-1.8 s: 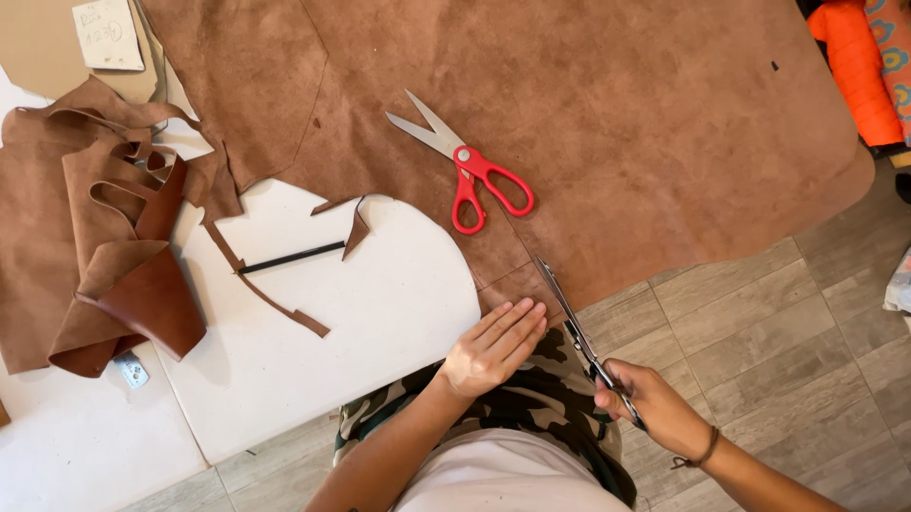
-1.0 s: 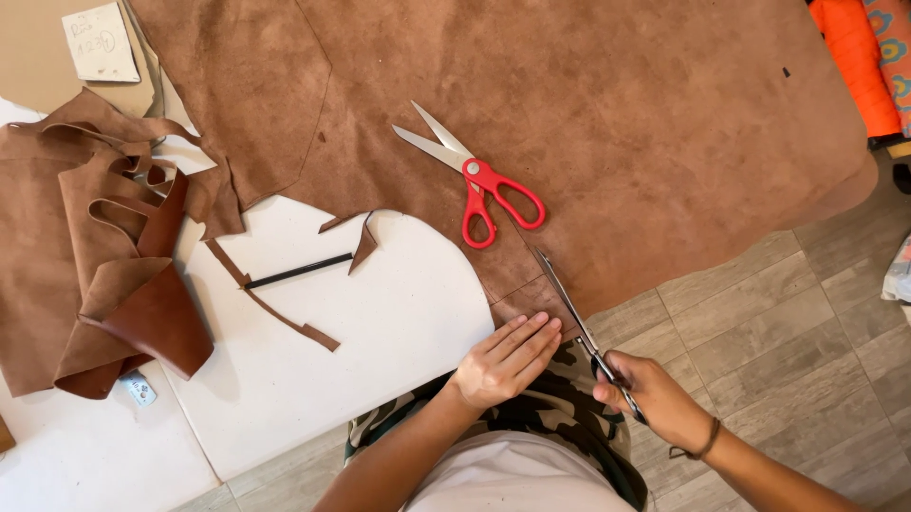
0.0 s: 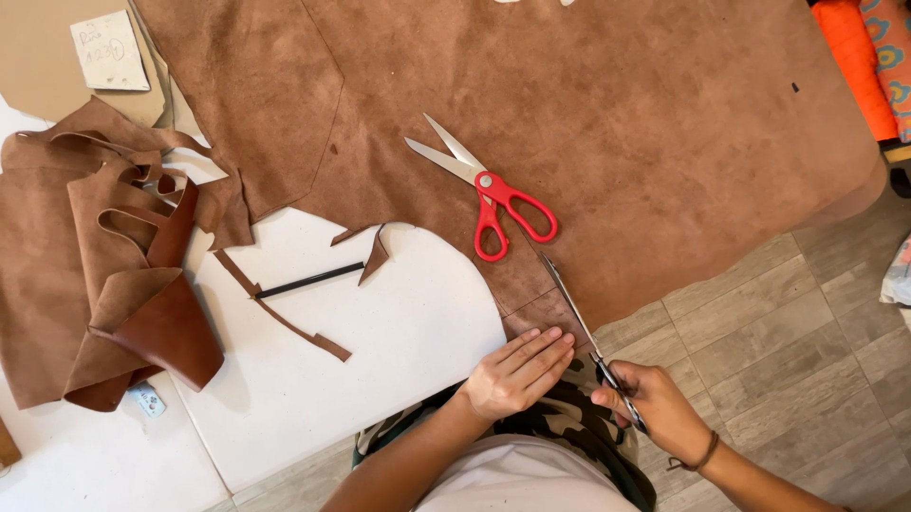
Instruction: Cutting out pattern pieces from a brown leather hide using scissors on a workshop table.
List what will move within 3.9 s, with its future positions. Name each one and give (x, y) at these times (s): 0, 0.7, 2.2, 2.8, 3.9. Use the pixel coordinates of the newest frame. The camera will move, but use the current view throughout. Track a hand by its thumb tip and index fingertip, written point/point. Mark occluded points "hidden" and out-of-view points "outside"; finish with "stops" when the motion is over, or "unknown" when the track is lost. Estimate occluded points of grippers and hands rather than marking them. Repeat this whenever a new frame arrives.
large black-handled shears: (596, 354) (585, 331) (576, 317) (572, 319) (574, 306)
red-handled scissors: (490, 186) (490, 186) (492, 189) (468, 61) (468, 61)
left hand: (559, 360)/(572, 352) (558, 368)/(573, 357) (502, 202)/(496, 154) (524, 153)/(513, 140) (537, 331)/(487, 349)
right hand: (589, 393)/(620, 405) (584, 368)/(599, 379) (581, 356)/(604, 381) (579, 356)/(599, 381) (582, 346)/(601, 366)

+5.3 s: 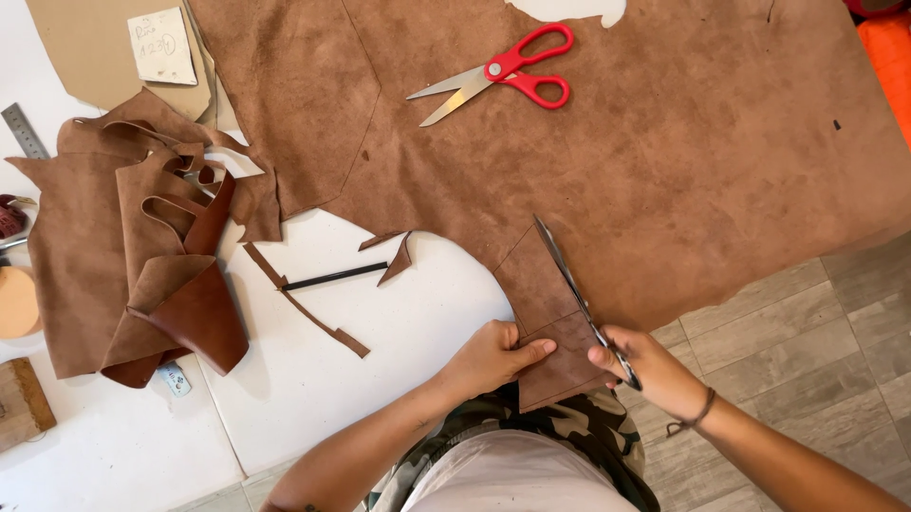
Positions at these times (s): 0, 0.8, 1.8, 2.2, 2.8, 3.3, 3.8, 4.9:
large black-handled shears: (585, 309) (579, 292) (576, 287) (573, 282) (559, 260) (546, 284) (587, 285) (542, 230)
large brown leather hide: (572, 156) (572, 156) (572, 156) (572, 156) (572, 156) (572, 156) (567, 165) (553, 165)
left hand: (551, 343)/(508, 366) (554, 347)/(511, 368) (556, 349)/(510, 368) (559, 355)/(513, 371) (555, 352)/(509, 368) (511, 362)/(456, 364) (532, 311)/(529, 283) (514, 329)/(501, 307)
right hand: (587, 347)/(605, 368) (581, 324)/(602, 347) (569, 321)/(591, 344) (575, 314)/(593, 338) (577, 277)/(581, 312) (568, 303)/(561, 338) (634, 297)/(648, 316) (590, 215)/(593, 188)

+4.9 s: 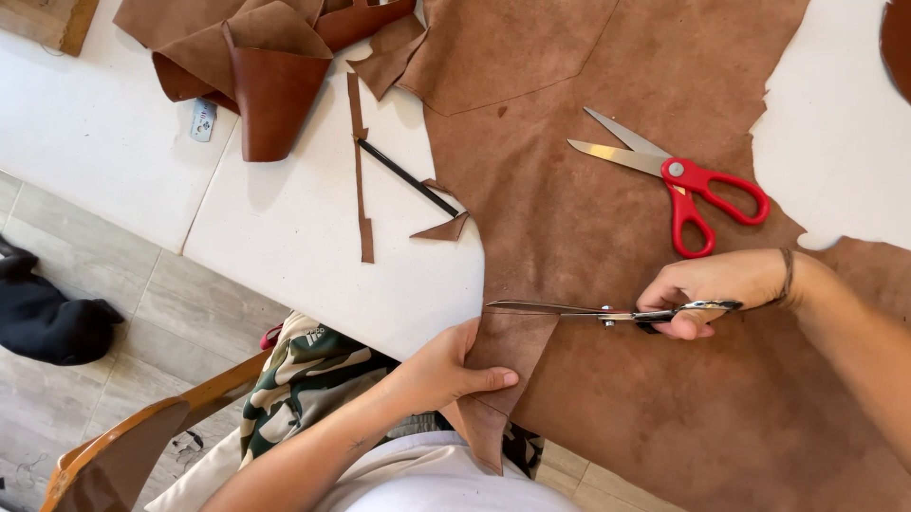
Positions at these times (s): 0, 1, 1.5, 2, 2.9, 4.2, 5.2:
large black-handled shears: (612, 316) (603, 314) (607, 312) (598, 307) (575, 314) (552, 305) (526, 302)
large brown leather hide: (662, 270) (660, 266) (653, 263) (645, 256) (639, 253) (627, 237) (624, 227)
left hand: (517, 372)/(518, 341) (512, 337)/(456, 358) (505, 328)/(451, 353) (504, 325)/(459, 352) (498, 328)/(488, 355) (494, 323)/(495, 347) (476, 317)/(443, 354)
right hand: (668, 347)/(693, 328) (671, 344)/(676, 334) (700, 342)/(684, 328) (679, 321)/(685, 323) (635, 370)/(647, 325) (602, 356)/(627, 303) (589, 343)/(601, 304)

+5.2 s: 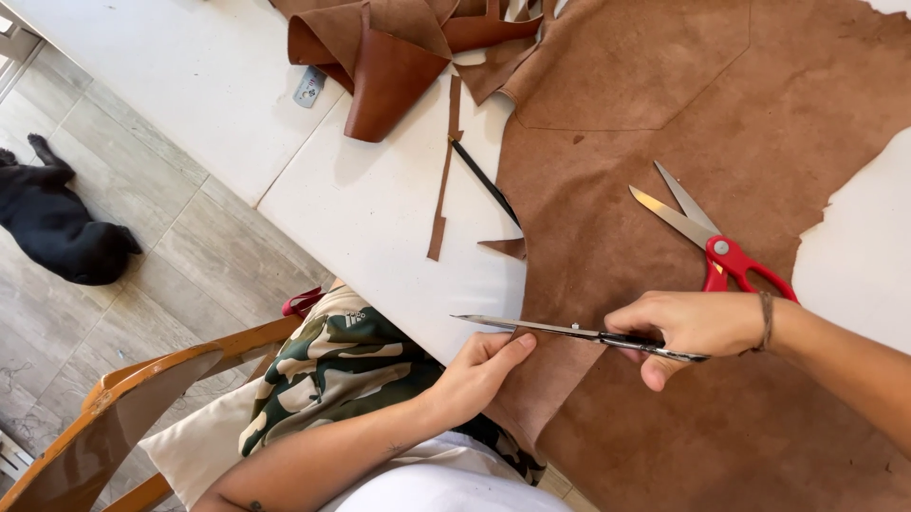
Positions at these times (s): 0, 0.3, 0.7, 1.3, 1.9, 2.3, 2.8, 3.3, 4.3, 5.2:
large black-handled shears: (579, 333) (579, 332) (579, 328) (570, 320) (577, 321) (575, 323) (569, 319) (809, 332) (820, 265) (652, 325)
large brown leather hide: (676, 282) (675, 278) (661, 271) (664, 264) (669, 263) (670, 274) (671, 269) (748, 339) stops
brown leather pattern piece: hidden hidden hidden hidden hidden hidden hidden (546, 261) (618, 210) (549, 283)
left hand: (529, 337)/(488, 365) (528, 334)/(490, 362) (531, 329)/(497, 363) (521, 323)/(483, 348) (523, 324)/(484, 344) (524, 323)/(492, 350) (524, 322)/(487, 345) (596, 227)/(628, 206) (656, 173)/(690, 159) (503, 192)/(584, 228)
right hand: (642, 388)/(651, 352) (642, 374)/(654, 348) (647, 371)/(653, 347) (627, 366)/(645, 340) (625, 380)/(654, 335) (632, 377)/(646, 349) (609, 377)/(653, 342) (737, 362)/(771, 369) (795, 311)/(836, 304) (553, 333)/(576, 349)

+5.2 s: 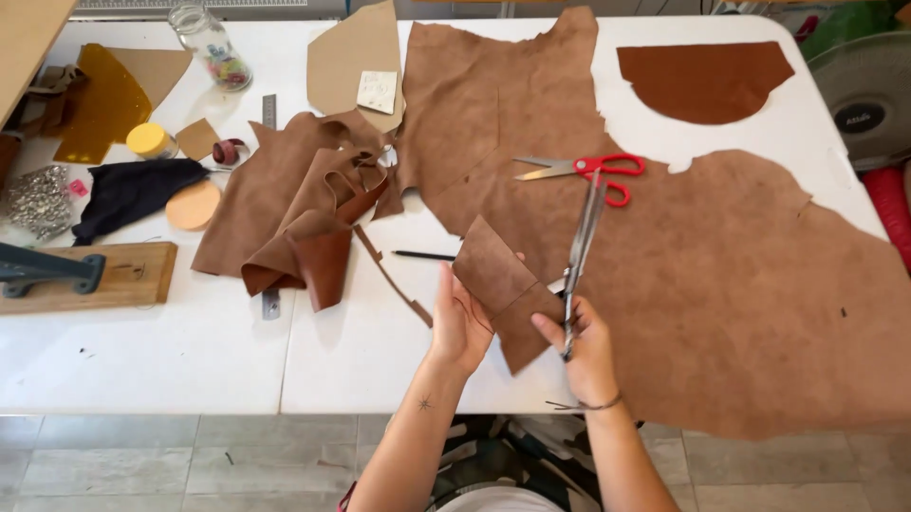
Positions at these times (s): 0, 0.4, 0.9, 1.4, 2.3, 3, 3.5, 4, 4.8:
large black-handled shears: (575, 267) (544, 264) (595, 271) (544, 410) (537, 395) (543, 406) (543, 398) (541, 393) (538, 390)
brown leather pattern piece: (504, 289) (503, 331) (494, 311) (472, 316) (480, 331) (481, 331) (490, 333) (495, 332) (499, 347)
left hand: (439, 258)/(495, 245) (425, 280)/(490, 310) (483, 302)/(486, 292) (461, 305)/(463, 299) (496, 342)/(484, 307) (497, 342)/(480, 278) (507, 347)/(489, 275) (507, 324)/(495, 331) (514, 335)/(496, 345)
right hand: (533, 317)/(554, 317) (552, 320)/(565, 308) (560, 317)/(582, 318) (569, 461)/(556, 467) (553, 464)/(548, 455) (549, 472)/(560, 472) (538, 456)/(559, 459) (543, 463)/(548, 453) (542, 454)/(544, 444)

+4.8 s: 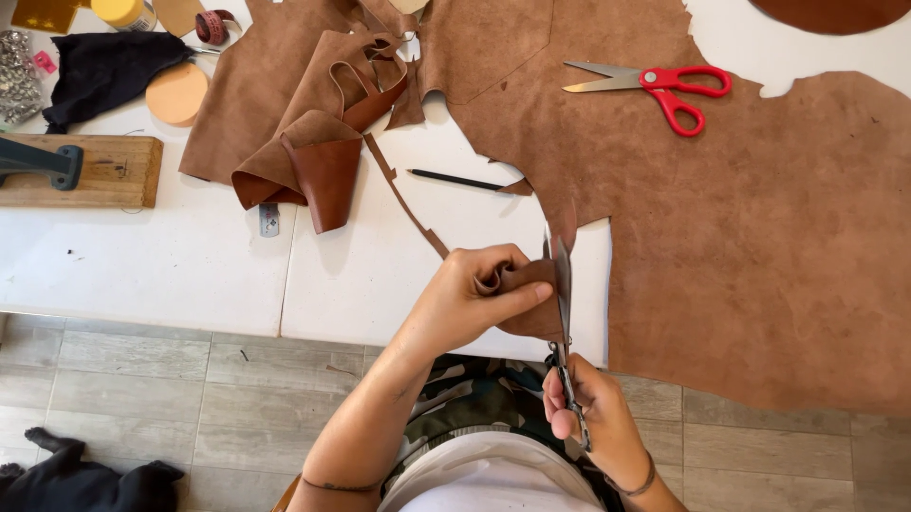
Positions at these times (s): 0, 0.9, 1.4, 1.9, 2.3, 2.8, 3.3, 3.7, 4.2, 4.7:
large black-handled shears: (561, 346) (569, 340) (567, 326) (558, 297) (585, 251) (575, 194) (534, 316) (532, 337) (532, 332) (526, 336)
brown leather pattern piece: (525, 299) (539, 307) (538, 304) (534, 282) (517, 244) (510, 281) (491, 280) stops
left hand: (545, 287)/(521, 296) (554, 282)/(549, 290) (551, 277)/(544, 291) (545, 252)/(536, 268) (524, 220)/(530, 225) (482, 271)/(488, 289) (489, 257)/(481, 271) (488, 257)/(499, 234) (511, 273)/(487, 284) (509, 267)/(486, 257)
right hand: (559, 420)/(558, 401) (562, 413)/(562, 394) (556, 404)/(554, 381) (552, 363)/(550, 351) (540, 309)/(553, 306) (532, 249)/(557, 250) (540, 373)/(526, 367) (540, 402)/(529, 394) (532, 395)/(527, 395) (536, 401)/(521, 398)

